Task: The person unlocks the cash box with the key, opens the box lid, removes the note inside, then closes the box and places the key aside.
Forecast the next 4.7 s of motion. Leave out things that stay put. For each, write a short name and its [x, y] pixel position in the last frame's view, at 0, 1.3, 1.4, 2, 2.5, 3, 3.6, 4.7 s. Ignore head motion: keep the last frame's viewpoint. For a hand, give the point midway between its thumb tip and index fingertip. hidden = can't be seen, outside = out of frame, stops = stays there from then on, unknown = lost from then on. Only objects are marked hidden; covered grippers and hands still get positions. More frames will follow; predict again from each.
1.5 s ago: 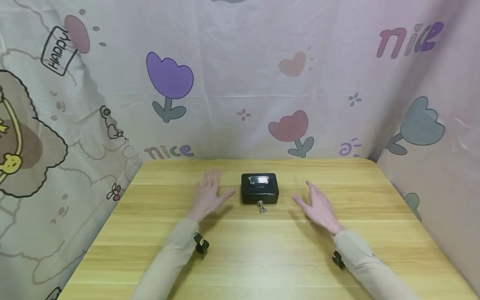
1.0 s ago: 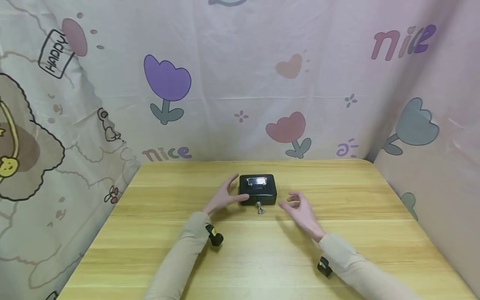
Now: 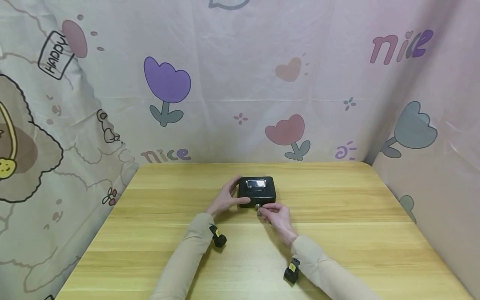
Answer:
black cash box lid: [257, 188] [257, 188] [257, 188] [257, 188] [257, 188] [257, 188] [257, 187] [255, 175]
left hand: [240, 188] [240, 188] [240, 188] [240, 188] [240, 188] [240, 188] [238, 188] [233, 177]
right hand: [256, 211] [256, 213] [257, 212] [266, 200] [266, 192] [268, 191] [269, 189] [270, 176]

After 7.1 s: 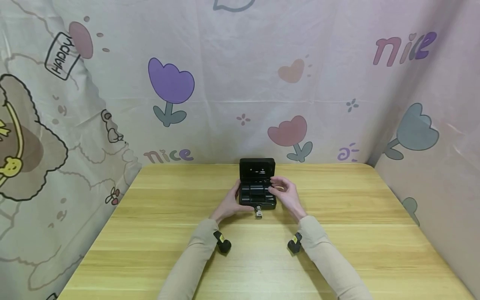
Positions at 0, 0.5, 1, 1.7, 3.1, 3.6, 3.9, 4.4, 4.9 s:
black plastic coin tray: [257, 193] [257, 193] [257, 193] [257, 193] [257, 191] [260, 188] [268, 187] [284, 186] [295, 186]
right hand: [266, 184] [261, 188] [254, 192] [251, 197] [252, 193] [257, 193] [265, 193] [282, 190] [293, 191]

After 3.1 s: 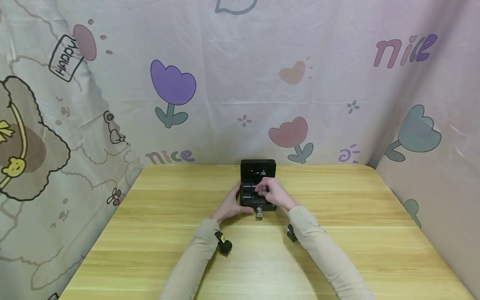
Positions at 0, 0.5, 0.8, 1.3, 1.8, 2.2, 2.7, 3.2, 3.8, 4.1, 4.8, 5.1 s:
black plastic coin tray: [258, 193] [261, 189] [269, 188] [284, 187] [296, 187] [298, 188] stops
right hand: [253, 194] [258, 194] [266, 194] [282, 192] [294, 192] [295, 193] [295, 194] [295, 195] [293, 194] [291, 193] [284, 193] [277, 195]

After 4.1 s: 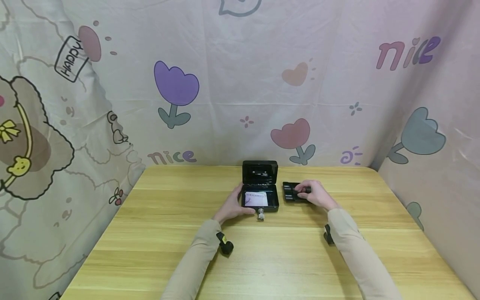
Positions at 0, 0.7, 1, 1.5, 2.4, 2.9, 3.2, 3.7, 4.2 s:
right hand: [293, 194] [286, 194] [279, 196] [266, 197] [252, 196] [249, 197] stops

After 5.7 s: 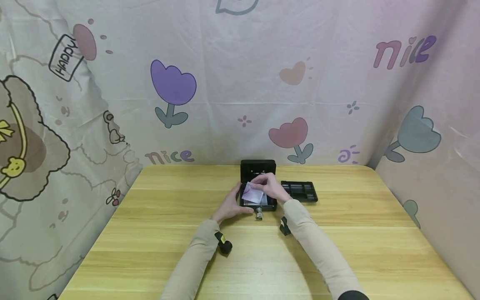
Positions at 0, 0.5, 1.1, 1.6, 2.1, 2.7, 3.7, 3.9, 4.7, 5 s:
folded purple banknote: [253, 193] [259, 190] [270, 196] [285, 206] [296, 214] [298, 217] stops
right hand: [245, 187] [252, 182] [262, 189] [276, 199] [287, 208] [290, 213] [289, 212] [289, 212] [289, 211] [288, 206]

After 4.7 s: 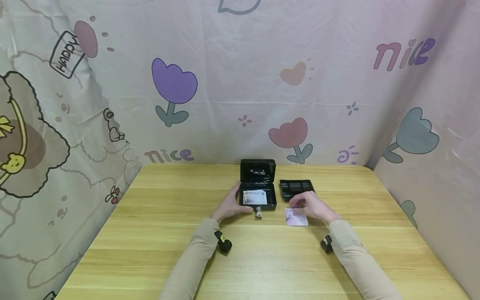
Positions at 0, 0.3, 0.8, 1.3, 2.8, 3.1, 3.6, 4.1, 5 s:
right hand: [288, 211] [287, 206] [279, 196] [267, 192] [248, 195] [250, 194] [249, 195] [248, 193] [252, 188]

